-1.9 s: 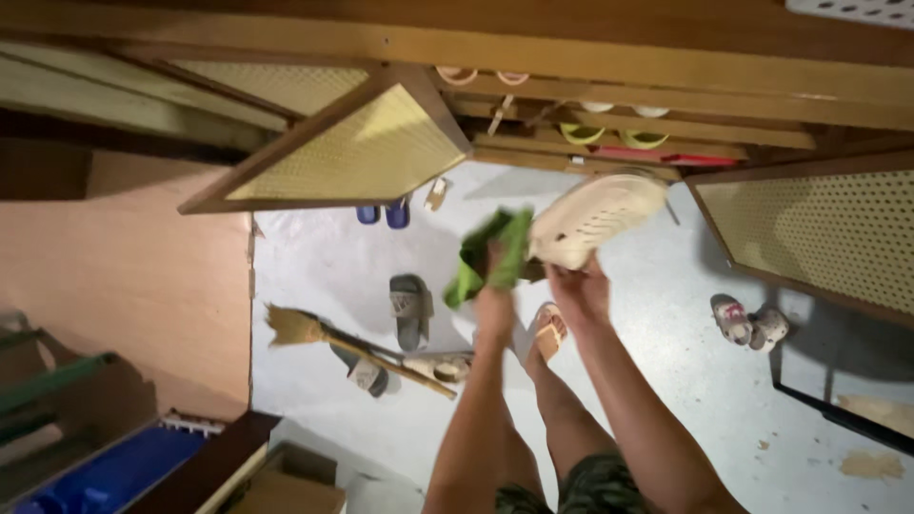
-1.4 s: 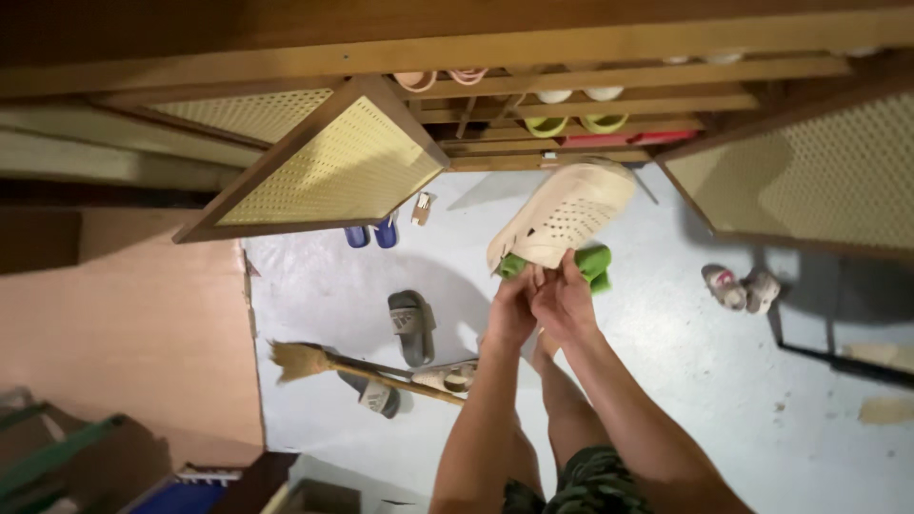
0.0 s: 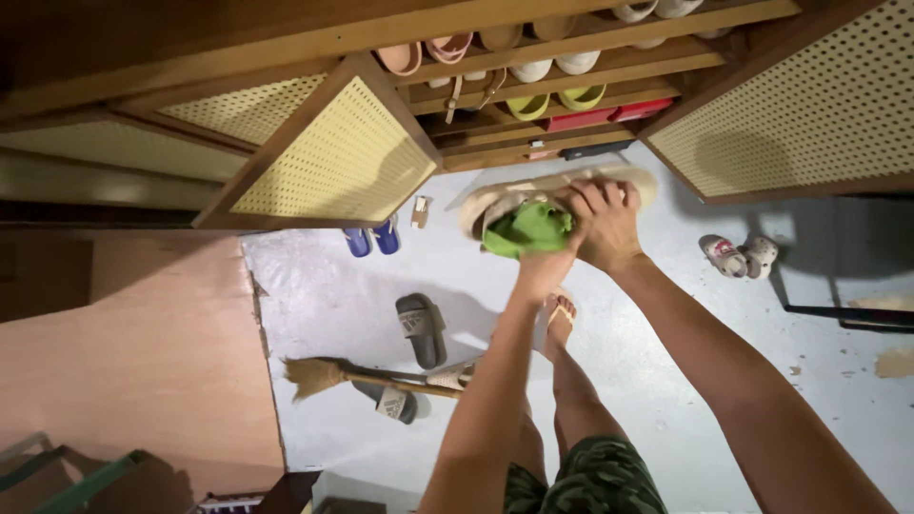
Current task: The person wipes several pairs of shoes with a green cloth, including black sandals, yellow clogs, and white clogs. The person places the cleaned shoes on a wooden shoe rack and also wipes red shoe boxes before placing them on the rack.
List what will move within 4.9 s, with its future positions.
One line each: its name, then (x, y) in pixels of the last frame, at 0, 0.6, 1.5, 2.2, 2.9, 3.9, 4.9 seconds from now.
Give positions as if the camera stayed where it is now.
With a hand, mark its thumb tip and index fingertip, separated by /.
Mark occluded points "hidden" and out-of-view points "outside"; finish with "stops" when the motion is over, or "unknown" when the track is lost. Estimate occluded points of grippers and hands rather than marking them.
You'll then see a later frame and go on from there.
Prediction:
green cloth: (527, 228) (489, 240) (410, 276) (422, 314) (423, 409) (384, 306) (630, 84)
cream perforated clog: (560, 197) (559, 306) (521, 122) hidden hidden (523, 103) (523, 103)
cream perforated clog: (453, 377) (453, 377) (453, 377) (452, 357) (451, 342) (430, 264) outside
left hand: (587, 228)/(572, 224) (440, 244)/(455, 246) (383, 287)/(390, 285) (399, 322)/(408, 319) (415, 426)/(420, 424) (420, 317)/(408, 305) (680, 198)/(694, 149)
right hand: (561, 238)/(558, 194) (537, 300)/(552, 275) (501, 94)/(500, 96) (464, 223)/(457, 195) (486, 340)/(487, 333) (492, 245)/(473, 256) (708, 127)/(661, 123)

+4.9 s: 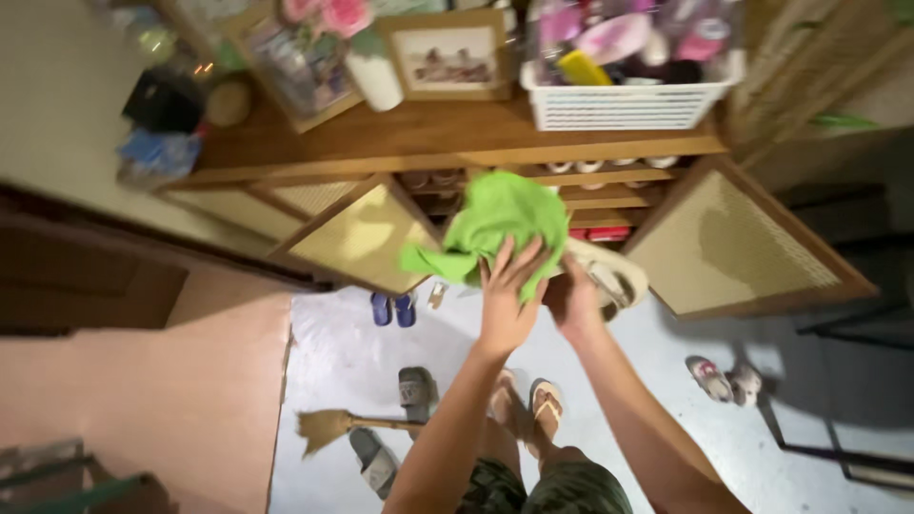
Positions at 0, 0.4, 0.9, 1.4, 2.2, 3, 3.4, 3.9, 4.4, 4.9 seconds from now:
green cloth: (497, 228) (563, 233) (530, 288) (469, 306) (502, 259) (550, 390) (482, 340) (498, 290) (486, 242) (446, 318)
cream perforated clog: (603, 277) (659, 307) (600, 273) (594, 264) (588, 310) (526, 309) (479, 293) (476, 256) (473, 244) (471, 233)
left hand: (530, 288)/(531, 262) (576, 244)/(564, 217) (537, 261)/(531, 220) (465, 298)/(481, 297) (548, 302)/(550, 271) (495, 339)/(514, 335) (462, 319)/(478, 316) (470, 265)/(479, 259) (461, 236)/(466, 229) (411, 313)/(417, 305)
right hand: (561, 252)/(542, 248) (640, 270)/(620, 248) (643, 273)/(625, 250) (646, 271)/(627, 243) (529, 305)/(535, 281) (538, 328)/(526, 319) (491, 335)/(488, 330) (517, 299)/(519, 293) (484, 267)/(477, 269) (470, 242)/(462, 249)

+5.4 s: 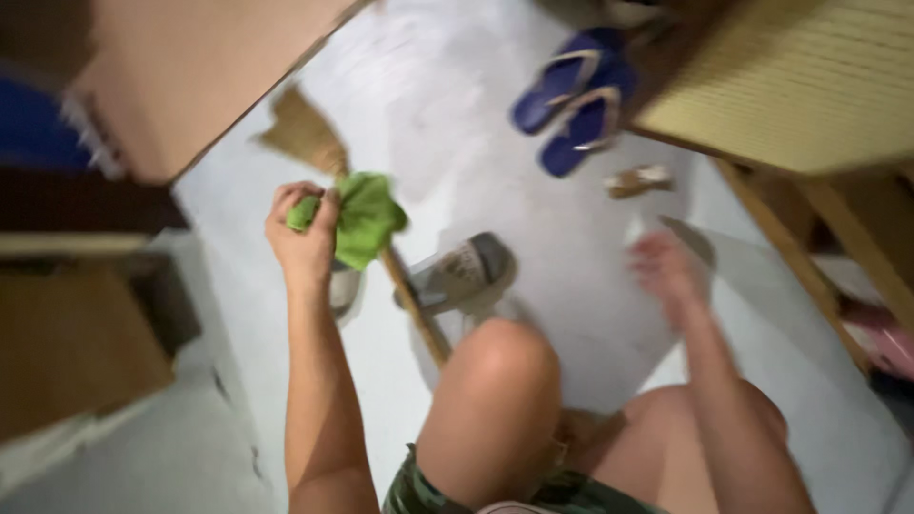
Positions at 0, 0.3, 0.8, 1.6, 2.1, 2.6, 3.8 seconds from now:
green cloth: (360, 217) (303, 337) (280, 307) (819, 273) (902, 363) outside outside
black slide sandal with gray strap: (457, 274) (442, 289) (534, 267) (710, 345) stops
black slide sandal with gray strap: (343, 288) (340, 273) (314, 257) (779, 371) (842, 416) outside outside
left hand: (334, 199)/(318, 206) (347, 302)/(335, 262) (334, 293)/(321, 286) (749, 332)/(744, 334) (797, 411)/(793, 413) outside outside
right hand: (665, 242)/(645, 246) (466, 302)/(498, 264) (533, 288)/(564, 235) (841, 364)/(797, 353) (894, 425)/(887, 391) outside outside

